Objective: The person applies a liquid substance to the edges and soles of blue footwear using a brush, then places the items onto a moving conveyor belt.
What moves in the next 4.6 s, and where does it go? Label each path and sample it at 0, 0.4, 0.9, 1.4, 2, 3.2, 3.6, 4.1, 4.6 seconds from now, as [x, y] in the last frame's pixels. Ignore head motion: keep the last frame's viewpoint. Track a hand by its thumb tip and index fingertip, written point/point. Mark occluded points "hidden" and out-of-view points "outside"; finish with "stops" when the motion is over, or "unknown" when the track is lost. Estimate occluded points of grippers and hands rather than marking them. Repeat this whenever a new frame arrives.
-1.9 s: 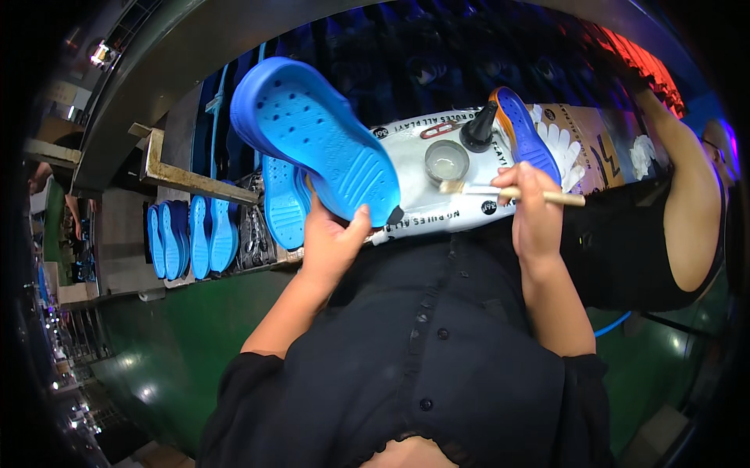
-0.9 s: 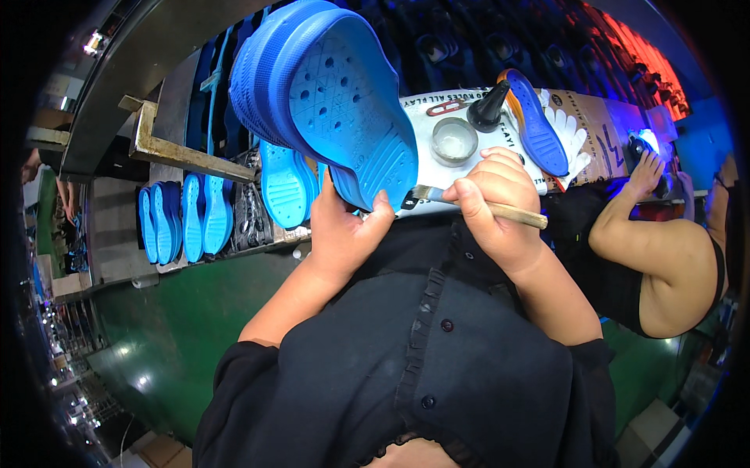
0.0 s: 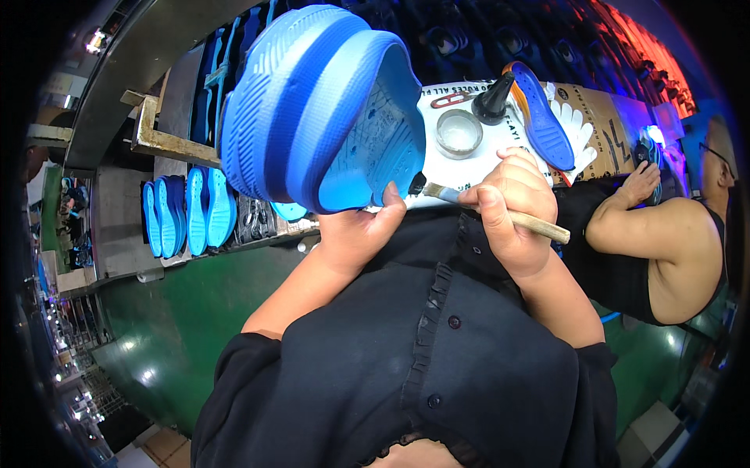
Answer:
wooden-handled brush: [492, 211] [488, 221] [500, 228] [560, 196] [596, 215] [543, 184] [498, 206] [489, 211] [503, 214]
blue shoe sole: [334, 123] [330, 161] [345, 173] [596, 75] hidden hidden hidden hidden hidden
blue shoe sole: [288, 211] hidden hidden hidden hidden [317, 122] [363, 99] [362, 101] [355, 100]
left hand: [394, 186]/[386, 167] [387, 190]/[382, 173] [391, 188]/[375, 157] [443, 172]/[437, 118] unknown
right hand: [469, 194]/[478, 202] [457, 205]/[470, 210] [467, 197]/[482, 210] [556, 170]/[553, 191] [595, 191]/[585, 199] [550, 156]/[524, 176] [479, 187]/[482, 199] [469, 190]/[477, 202] [477, 201]/[486, 205]

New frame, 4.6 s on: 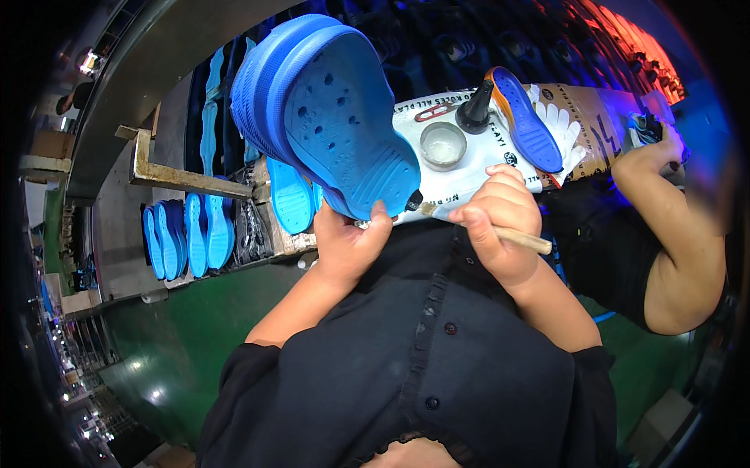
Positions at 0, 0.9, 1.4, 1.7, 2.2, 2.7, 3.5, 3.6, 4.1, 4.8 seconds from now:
wooden-handled brush: [483, 227] [490, 234] [537, 222] [577, 217] [588, 218] [540, 196] [465, 145] [465, 145] [501, 137] [482, 214]
blue shoe sole: [332, 126] [312, 128] [288, 128] [622, 112] hidden hidden hidden hidden hidden hidden
blue shoe sole: [318, 197] [318, 197] [318, 197] [318, 197] [324, 185] [327, 178] [329, 188] [329, 188] [314, 148] [347, 101]
left hand: [382, 206]/[367, 181] [375, 207]/[357, 180] [366, 198]/[345, 165] [529, 178]/[512, 129] unknown
right hand: [455, 216]/[466, 219] [468, 213]/[472, 224] [537, 193]/[521, 209] [581, 194]/[565, 205] [592, 197]/[574, 205] [544, 176]/[525, 189] [448, 141]/[454, 143] [450, 140]/[456, 142] [491, 118]/[482, 133] [462, 202]/[468, 205]

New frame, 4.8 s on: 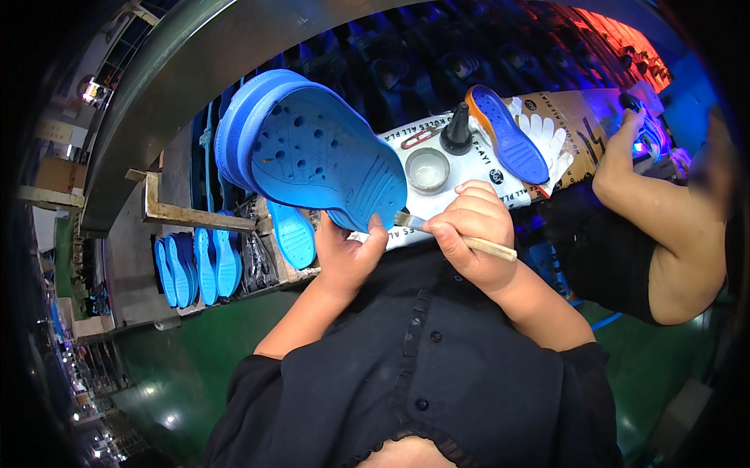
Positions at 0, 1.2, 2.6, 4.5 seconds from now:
wooden-handled brush: [455, 236] [451, 240] [536, 222] [508, 200]
blue shoe sole: [316, 152] [315, 164] [379, 185] hidden
blue shoe sole: [293, 234] [293, 234] [293, 234] [277, 203]
left hand: [378, 220]/[351, 188] [377, 225]/[358, 201] [376, 214]/[379, 212] [285, 227]/[291, 228]
right hand: [434, 228]/[442, 229] [425, 234]/[439, 234] [556, 194]/[525, 210] [520, 178]/[504, 195]

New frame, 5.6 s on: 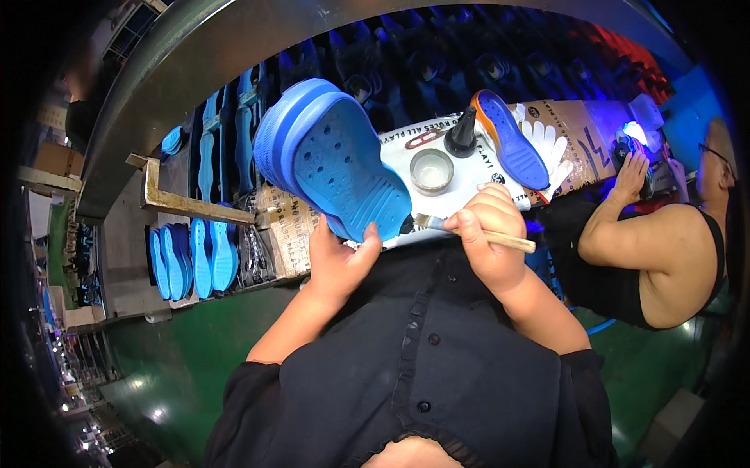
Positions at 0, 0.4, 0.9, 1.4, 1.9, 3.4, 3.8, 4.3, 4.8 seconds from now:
wooden-handled brush: [475, 233] [471, 237] [455, 251] [474, 241] [470, 244] [572, 194] [578, 220] [565, 215] [483, 198]
blue shoe sole: [334, 164] [337, 166] [333, 171] [331, 165] [340, 161] [411, 146] [653, 129] hidden hidden
left hand: [373, 228]/[356, 201] [375, 232]/[361, 208] [377, 234]/[362, 212] [375, 230]/[359, 206] [376, 229]/[357, 197] [384, 210]/[379, 178] [608, 159]/[584, 121] [585, 40]/[577, 38] [247, 286]/[250, 292]
right hand: [455, 215]/[458, 229] [450, 224]/[458, 231] [438, 240]/[444, 242] [452, 225]/[453, 238] [462, 222]/[458, 237] [594, 185]/[572, 187] [591, 212]/[574, 208] [580, 211]/[564, 209] [519, 178]/[503, 194]

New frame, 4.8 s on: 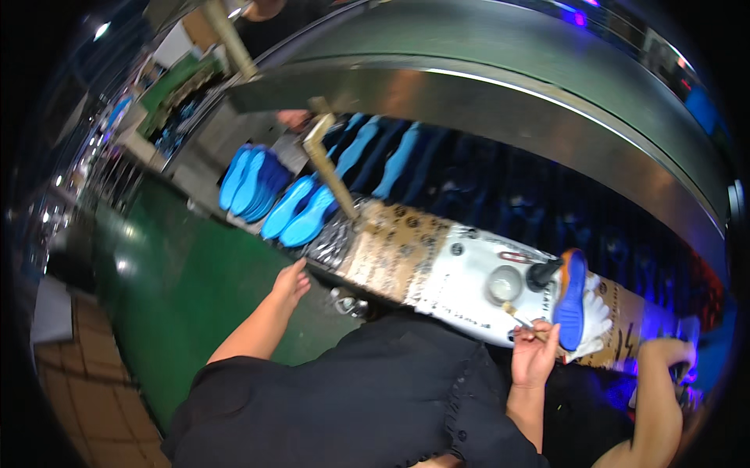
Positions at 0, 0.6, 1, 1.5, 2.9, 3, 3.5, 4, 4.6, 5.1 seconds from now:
wooden-handled brush: [525, 325] [504, 309] [500, 306] [506, 313] [445, 314] [464, 322] [500, 293] [476, 339] [481, 323] [447, 332]
blue shoe sole: [309, 218] [306, 198] [286, 203] [336, 258] [428, 263] [432, 264] [445, 278] [436, 265] [441, 275] [442, 281]
blue shoe sole: [287, 208] [284, 208] [293, 212] [352, 260] [391, 250] stops
left hand: [306, 259]/[301, 265] [274, 220]/[278, 224] [265, 228]/[263, 225] [310, 292]/[312, 283] [417, 306]/[427, 276] [418, 305]/[427, 276] [425, 315]/[436, 284] [422, 304]/[432, 275] [424, 312]/[436, 283] [426, 315]/[438, 289]
right hand: [558, 327]/[540, 331] [530, 309]/[515, 311] [525, 303]/[506, 304] [530, 310]/[508, 305] [442, 319]/[444, 305] [463, 326]/[460, 310] [528, 296]/[499, 281] [495, 337]/[476, 325] [499, 326]/[482, 310] [446, 343]/[442, 328]

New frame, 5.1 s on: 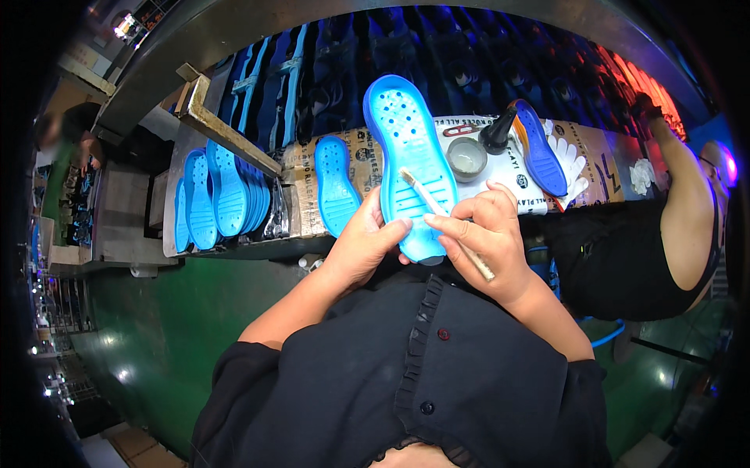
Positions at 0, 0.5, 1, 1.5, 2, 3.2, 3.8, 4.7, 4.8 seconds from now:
wooden-handled brush: [446, 223] [497, 228] [506, 200] [507, 195] [506, 162] [538, 171] [508, 198] [510, 204] [506, 205]
blue shoe sole: [411, 167] [396, 158] [394, 161] [406, 156] [393, 182] [385, 108] [396, 100] [386, 107] [386, 107]
left hand: [412, 218]/[408, 187] [404, 213]/[397, 180] [397, 205]/[389, 179] [409, 195]/[400, 176] [386, 206]/[387, 205] [413, 168]/[395, 142] [431, 175]/[414, 140] [421, 184]/[404, 151] [421, 185]/[405, 152]
right hand: [452, 237]/[440, 220] [506, 234]/[488, 225] [539, 185]/[510, 192] [536, 183]/[509, 189] [502, 152]/[496, 159] [550, 156]/[529, 164] [502, 185]/[499, 192] [495, 193]/[498, 198] [493, 194]/[496, 199]

